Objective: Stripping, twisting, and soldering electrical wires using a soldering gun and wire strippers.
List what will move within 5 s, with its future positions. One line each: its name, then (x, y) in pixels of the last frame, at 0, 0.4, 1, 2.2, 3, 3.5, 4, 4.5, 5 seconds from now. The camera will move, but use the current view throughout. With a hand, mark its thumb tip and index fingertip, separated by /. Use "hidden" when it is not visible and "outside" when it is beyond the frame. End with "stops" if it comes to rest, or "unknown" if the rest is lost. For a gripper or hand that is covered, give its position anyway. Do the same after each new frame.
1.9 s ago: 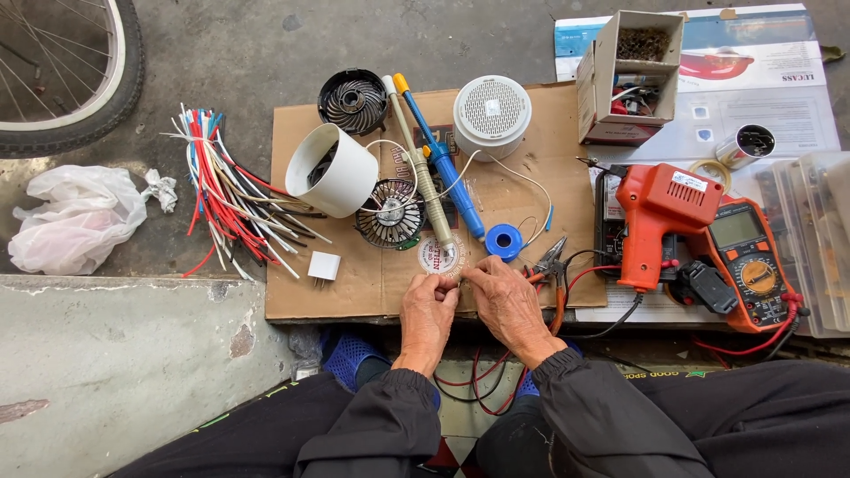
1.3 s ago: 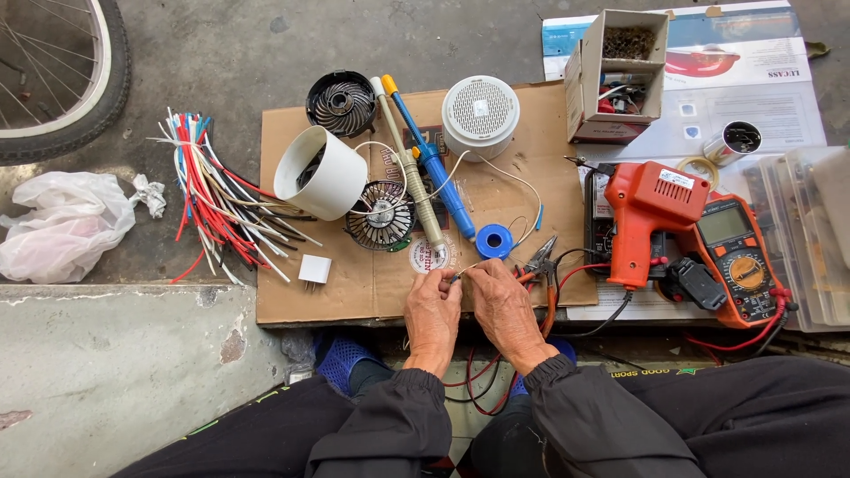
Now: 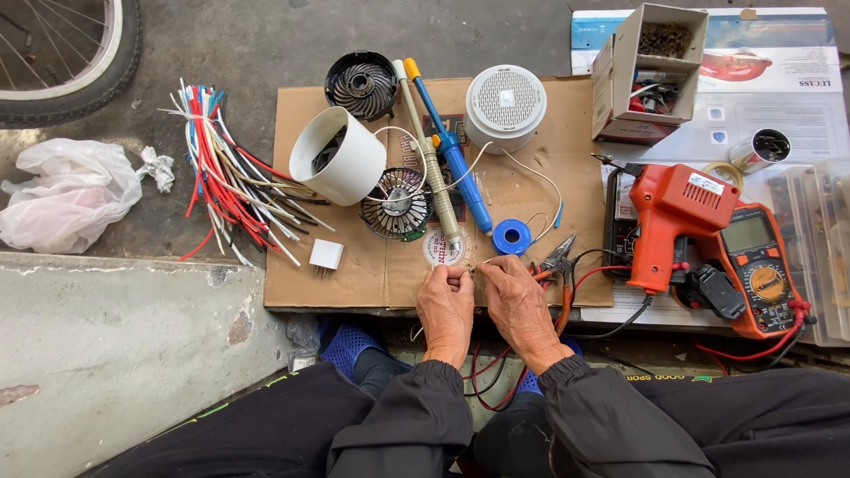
right hand: (490, 279)/(478, 273) (487, 279)/(476, 275) (485, 279)/(475, 274) (489, 285)/(479, 285) (485, 275)/(476, 271) (474, 272)/(471, 273) (476, 274)/(477, 275) (475, 274)/(478, 276) (484, 271)/(475, 265)

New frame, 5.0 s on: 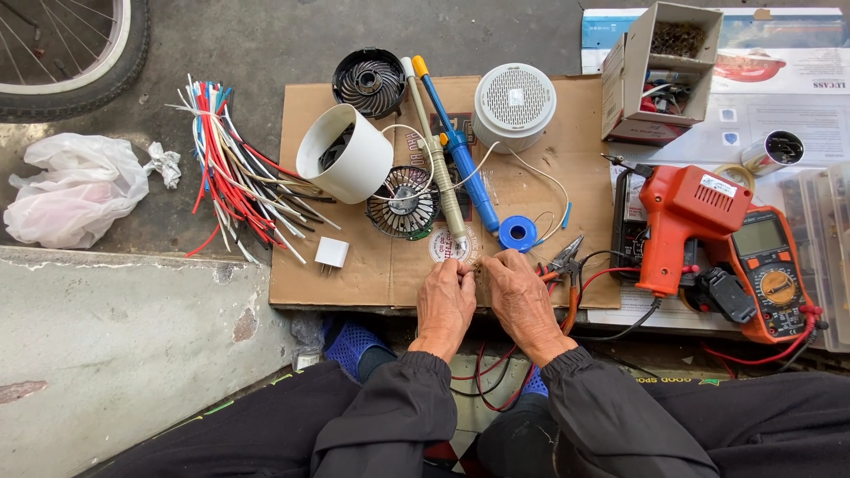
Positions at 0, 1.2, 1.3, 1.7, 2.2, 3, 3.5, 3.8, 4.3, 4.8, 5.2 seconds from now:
white wire with blue sleeves: (479, 266) (481, 266) (480, 266) (482, 268) (486, 266) (489, 269) (489, 266) (489, 266) (489, 268) (497, 267) (498, 265)
right hand: (492, 273)/(483, 267) (499, 273)/(485, 266) (494, 272)/(486, 267) (490, 269)/(492, 270) (487, 271)/(494, 273) (495, 271)/(501, 272) (494, 271)/(500, 271) (494, 271)/(500, 273) (495, 270)/(501, 272) (513, 265)/(511, 260) (672, 257)/(691, 269)

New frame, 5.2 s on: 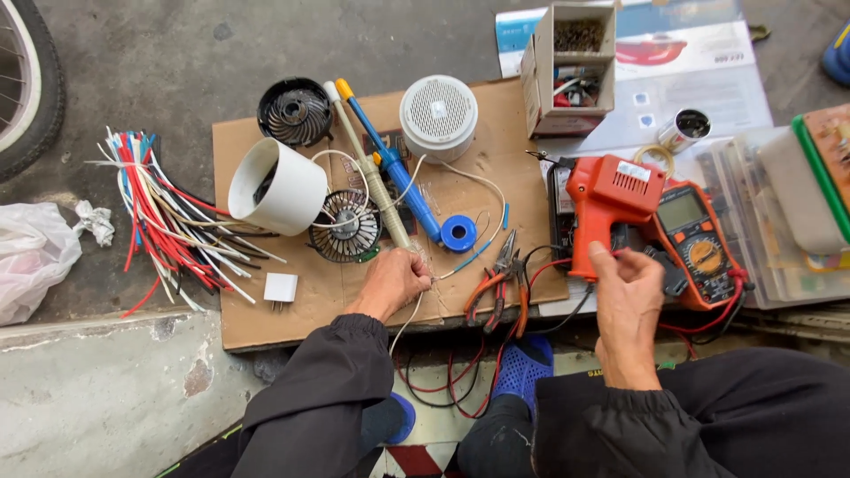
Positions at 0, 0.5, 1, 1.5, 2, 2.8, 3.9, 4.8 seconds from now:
orange soldering gun: (608, 199) (643, 196) outside (668, 1) (646, 18) (525, 310) (525, 301) (650, 317)
right hand: (599, 246)/(622, 253) (607, 240)/(621, 278) (833, 169)/(828, 179) (627, 48)/(633, 67) (614, 62)/(623, 70) (489, 334)/(492, 341) (490, 325)/(489, 337) (592, 330)/(602, 333)

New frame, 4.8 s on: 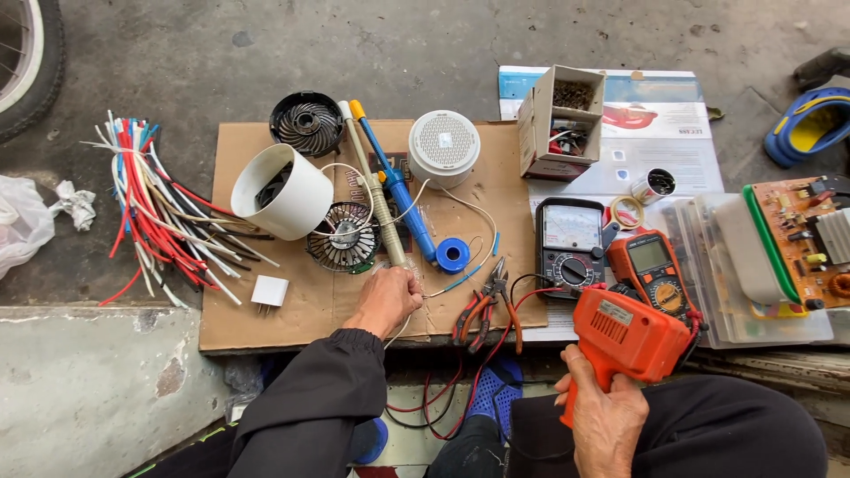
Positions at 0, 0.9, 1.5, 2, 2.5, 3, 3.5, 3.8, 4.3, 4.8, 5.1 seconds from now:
orange soldering gun: (622, 340) (591, 350) (574, 299) (626, 334) (605, 328) (605, 330) (606, 329) (611, 331) (580, 327) (492, 312) (490, 312)
right hand: (571, 349)/(579, 352) (589, 360)/(564, 359) (573, 290)/(548, 298) (588, 336)/(592, 332) (571, 326)/(571, 325) (571, 330)/(571, 328) (570, 328)/(570, 328) (574, 329)/(574, 331) (541, 340)/(526, 348) (468, 344)/(469, 337) (468, 344)/(468, 338)

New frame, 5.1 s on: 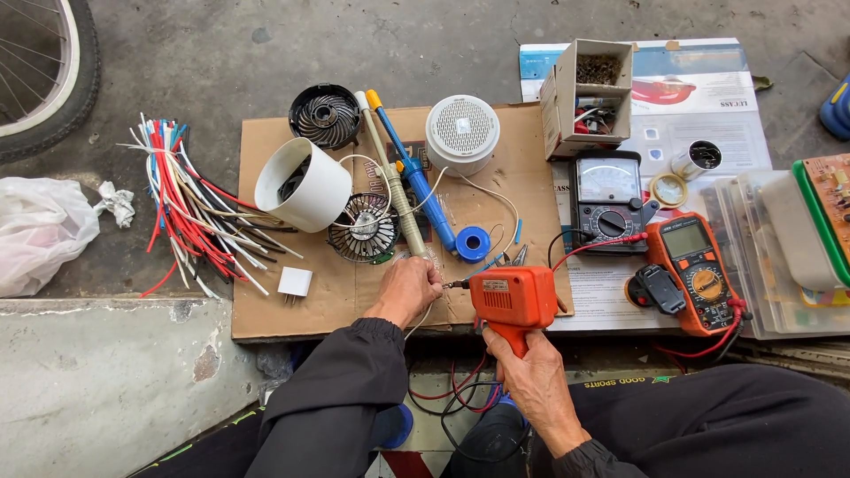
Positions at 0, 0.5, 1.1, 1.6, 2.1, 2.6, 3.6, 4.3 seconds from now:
orange soldering gun: (511, 301) (511, 301) (509, 302) (509, 300) (509, 299) (509, 299) (584, 300) (620, 179)
right hand: (489, 334)/(489, 328) (487, 334)/(487, 330) (485, 332)/(487, 340) (485, 330)/(484, 333) (484, 331)/(486, 342) (483, 330)/(483, 341) (549, 312)/(530, 319) (609, 185)/(591, 200)

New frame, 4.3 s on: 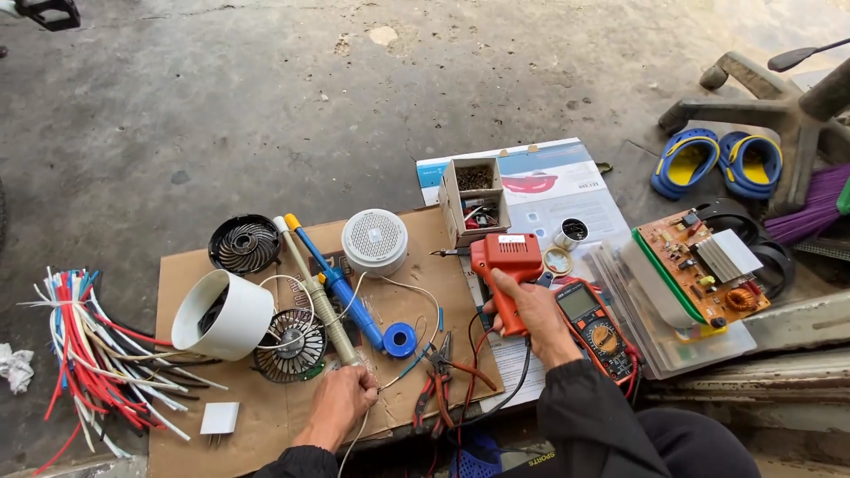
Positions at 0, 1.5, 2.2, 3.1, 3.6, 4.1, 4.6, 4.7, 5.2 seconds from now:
left hand: (367, 395)/(371, 397) (371, 396)/(373, 398) (374, 400)/(372, 399) (377, 403)/(373, 400) stops
right hand: (496, 273)/(490, 285) (399, 389)/(393, 391) (383, 385)/(381, 391) (383, 393)/(381, 399) (379, 400)/(378, 401) (382, 403)/(383, 405) (387, 394)/(387, 400) stops

